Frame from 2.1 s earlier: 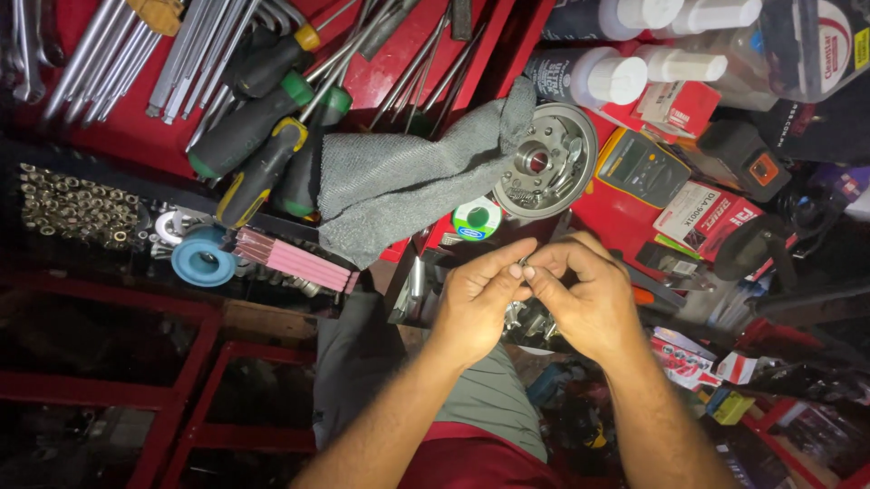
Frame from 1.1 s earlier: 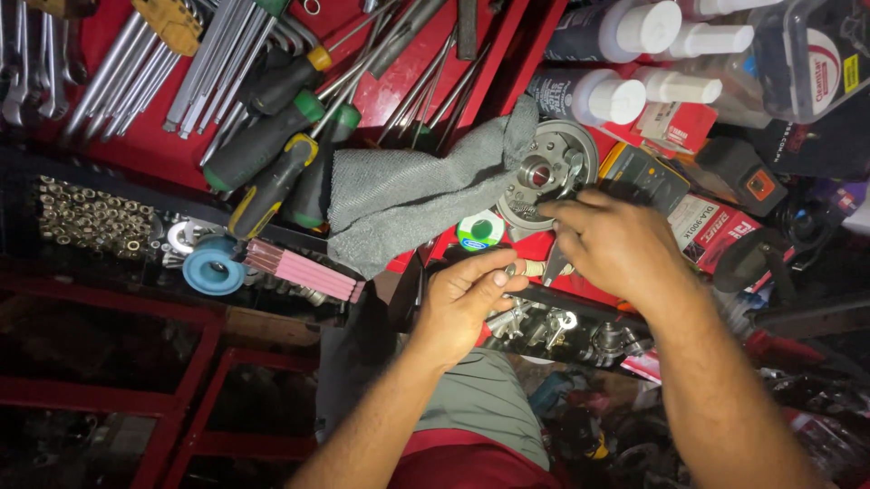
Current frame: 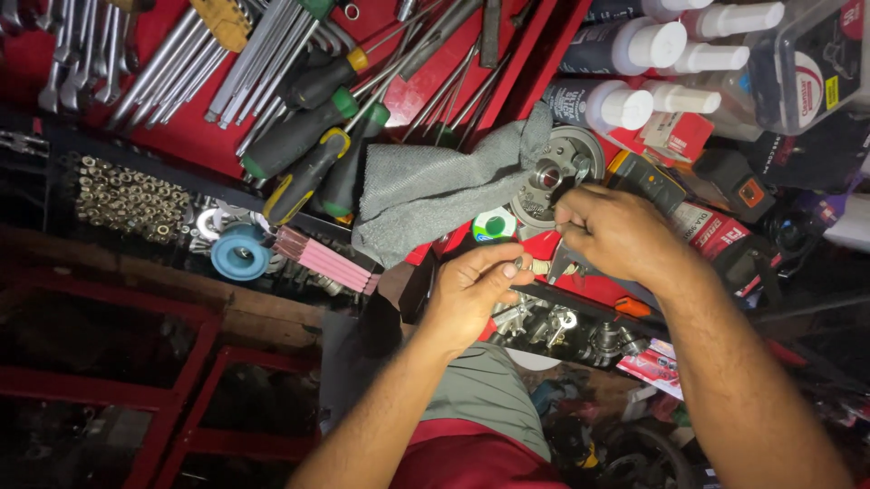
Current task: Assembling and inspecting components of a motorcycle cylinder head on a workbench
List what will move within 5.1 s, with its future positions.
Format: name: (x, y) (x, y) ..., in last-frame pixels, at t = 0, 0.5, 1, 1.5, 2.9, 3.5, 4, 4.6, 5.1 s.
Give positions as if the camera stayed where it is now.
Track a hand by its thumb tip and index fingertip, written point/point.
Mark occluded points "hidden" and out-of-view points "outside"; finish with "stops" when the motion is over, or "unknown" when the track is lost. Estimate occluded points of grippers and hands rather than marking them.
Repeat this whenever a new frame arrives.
small metal valve spring retainer: (518, 262) (555, 292) (630, 362) (678, 390) hidden hidden hidden hidden hidden
left hand: (517, 268)/(522, 249) (551, 298)/(559, 272) (615, 357)/(617, 322) (660, 382)/(667, 347) outside outside outside outside outside
right hand: (564, 232)/(567, 220) (597, 306)/(598, 296) (652, 382)/(661, 372) (698, 419)/(713, 405) outside outside outside outside outside

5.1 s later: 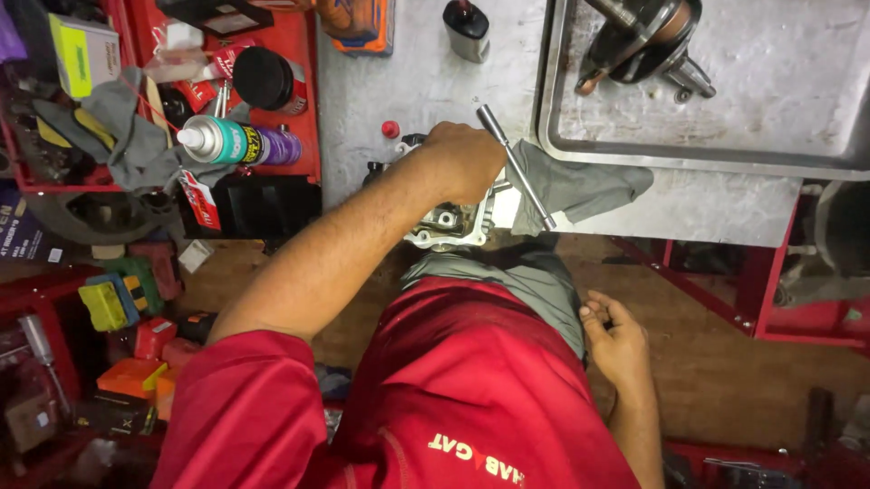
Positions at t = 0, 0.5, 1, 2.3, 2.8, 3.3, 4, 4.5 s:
chrome socket wrench: (515, 166) (515, 166) (515, 166) (582, 149) (630, 195) (720, 224) (726, 170) (504, 148)
gray-green rag: (578, 187) (578, 187) (578, 187) (562, 207) (526, 216) (514, 218) (620, 251) (520, 247)
left hand: (475, 180)/(478, 181) (480, 178)/(481, 180) (473, 188)/(478, 165) (546, 275)/(527, 222) (494, 237)/(507, 230) (534, 245)/(538, 246) (579, 259)/(596, 246) (489, 251)/(488, 248)
right hand: (584, 312)/(590, 296) (606, 283)/(609, 263) (611, 248)/(610, 232) (569, 222)/(576, 220) (663, 253)/(660, 232) (721, 292)/(733, 275) (650, 253)/(686, 251) (516, 207)/(534, 198)

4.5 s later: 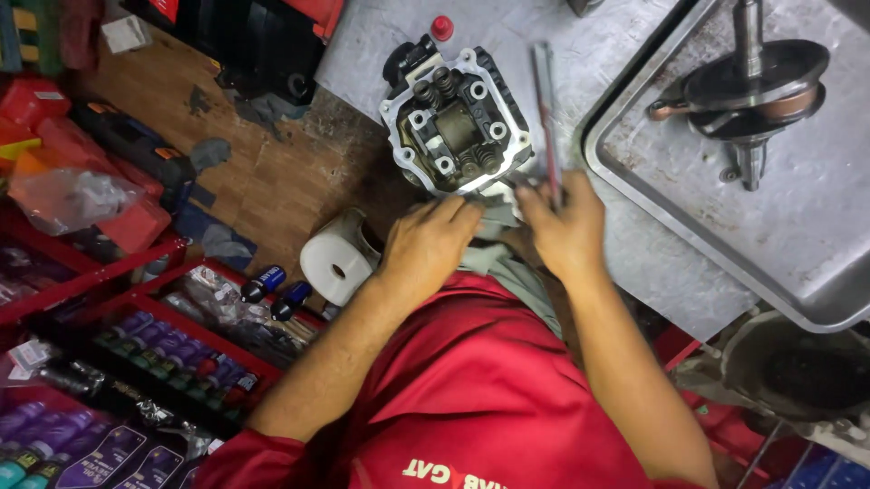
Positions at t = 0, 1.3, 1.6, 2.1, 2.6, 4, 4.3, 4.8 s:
chrome socket wrench: (548, 125) (535, 76) (529, 73) (575, 104) (540, 213) (638, 137) (717, 127) (748, 188)
gray-green rag: (500, 231) (493, 211) (494, 211) (502, 206) (493, 205) (538, 221) (570, 239) (573, 236)
motorcycle cylinder head: (453, 122) (453, 107) (450, 105) (455, 110) (453, 113) (457, 123) stops
left hand: (478, 224)/(479, 220) (480, 167)/(479, 164) (480, 163)/(486, 157) (490, 165)/(480, 164) (484, 158)/(473, 163) (463, 198)/(478, 183) (512, 213)/(508, 205) (485, 186)/(490, 193)
right hand: (524, 193)/(546, 194) (500, 157)/(522, 157) (501, 164)/(520, 161) (524, 187)/(547, 187) (583, 295)/(582, 263) (598, 245)/(608, 246) (665, 235)/(674, 262) (691, 272)/(699, 295)

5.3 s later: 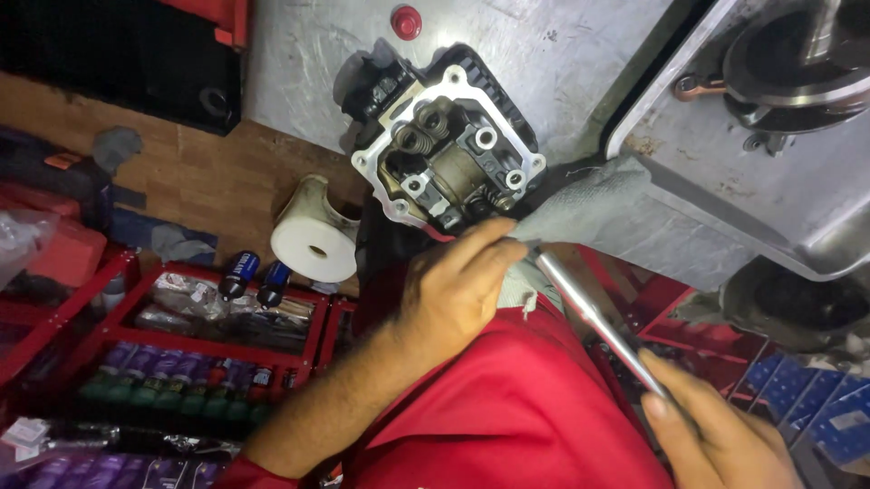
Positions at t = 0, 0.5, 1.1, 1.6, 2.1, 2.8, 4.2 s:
chrome socket wrench: (598, 323) (586, 310) (594, 341) (600, 340) (585, 319) (591, 309) (573, 290)
gray-green rag: (578, 217) (562, 182) (569, 198) (595, 245) (558, 203) (543, 187) (544, 171)
left hand: (498, 254)/(520, 249) (524, 261)/(532, 252) (545, 271)/(552, 263) (598, 297)/(610, 279) (532, 272)/(553, 254) (496, 254)/(513, 216) (489, 228)/(485, 207)
right hand: (660, 403)/(653, 349) (624, 364)/(611, 323) (643, 404)/(629, 363) (629, 386)/(613, 353) (610, 356)/(596, 322) (622, 364)/(617, 319) (627, 354)/(621, 310)

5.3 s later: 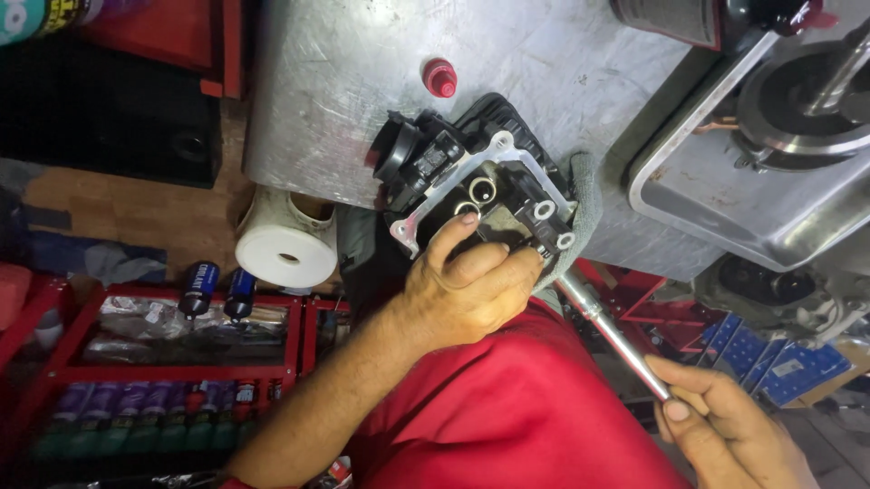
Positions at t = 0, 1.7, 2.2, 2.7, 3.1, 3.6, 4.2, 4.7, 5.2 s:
chrome socket wrench: (613, 336) (676, 313) (681, 304) (607, 312) (611, 319) (633, 328) (594, 316) (601, 317) (601, 314)
motorcycle cylinder head: (478, 190) (469, 190) (461, 191) stops
left hand: (534, 271)/(529, 277) (496, 272)/(509, 280) (486, 278)/(502, 290) (495, 270)/(501, 283) (495, 274)/(505, 279) (546, 295)/(540, 294) (492, 266)/(493, 281) (483, 267)/(503, 273) (483, 264)/(505, 273)
right hand: (674, 404)/(653, 363) (728, 374)/(716, 355) (732, 337)/(749, 371) (674, 361)/(654, 335) (673, 358)/(661, 332) (693, 373)/(693, 343) (672, 359)/(648, 351) (666, 366)/(659, 350) (663, 364)/(653, 350)

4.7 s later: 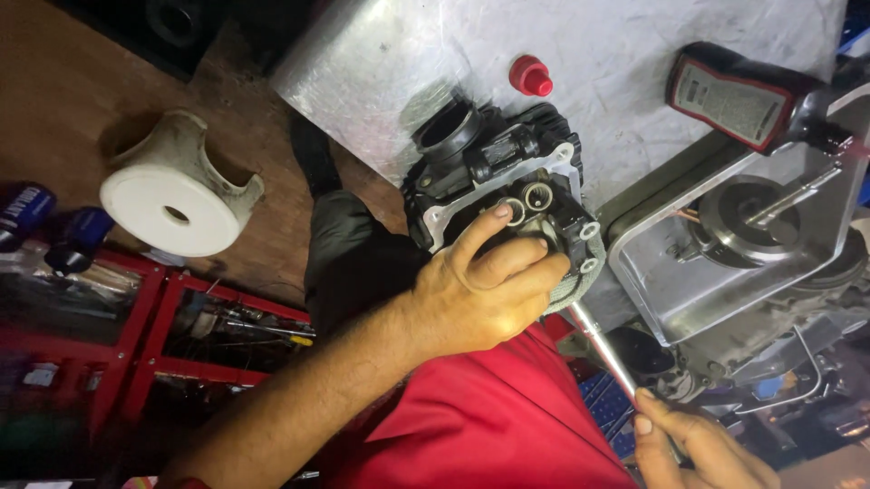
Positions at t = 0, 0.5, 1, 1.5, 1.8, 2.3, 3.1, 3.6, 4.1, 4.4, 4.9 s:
chrome socket wrench: (605, 353) (606, 351) (622, 359) (605, 346) (632, 380) (641, 351) (654, 382) stops
gray-green rag: (587, 272) (587, 272) (587, 272) (587, 272) (572, 353) (505, 375) (520, 319) (552, 360) (557, 355) (583, 375) (532, 340)
motorcycle cylinder head: (503, 201) (506, 203) (506, 204) (503, 198) (506, 209) (506, 209) (506, 209) (506, 209) (506, 209) (506, 209) (508, 223)
left hand: (540, 277)/(544, 290) (542, 274)/(548, 290) (543, 277)/(559, 275) (552, 300)/(553, 301) (575, 407)/(564, 406) (502, 427)/(466, 436) (493, 347)/(513, 318) (525, 412)/(511, 407) (526, 416)/(516, 401) outside/(645, 469) (497, 312)/(639, 284)
right hand: (651, 409)/(647, 394) (648, 407)/(643, 393) (661, 428)/(652, 406) (637, 409)/(636, 374) (638, 426)/(647, 407) (663, 379)/(666, 372) (646, 374)/(679, 376) (647, 369)/(656, 372) (607, 376)/(633, 380) (565, 414)/(590, 358) (585, 368)/(583, 356)

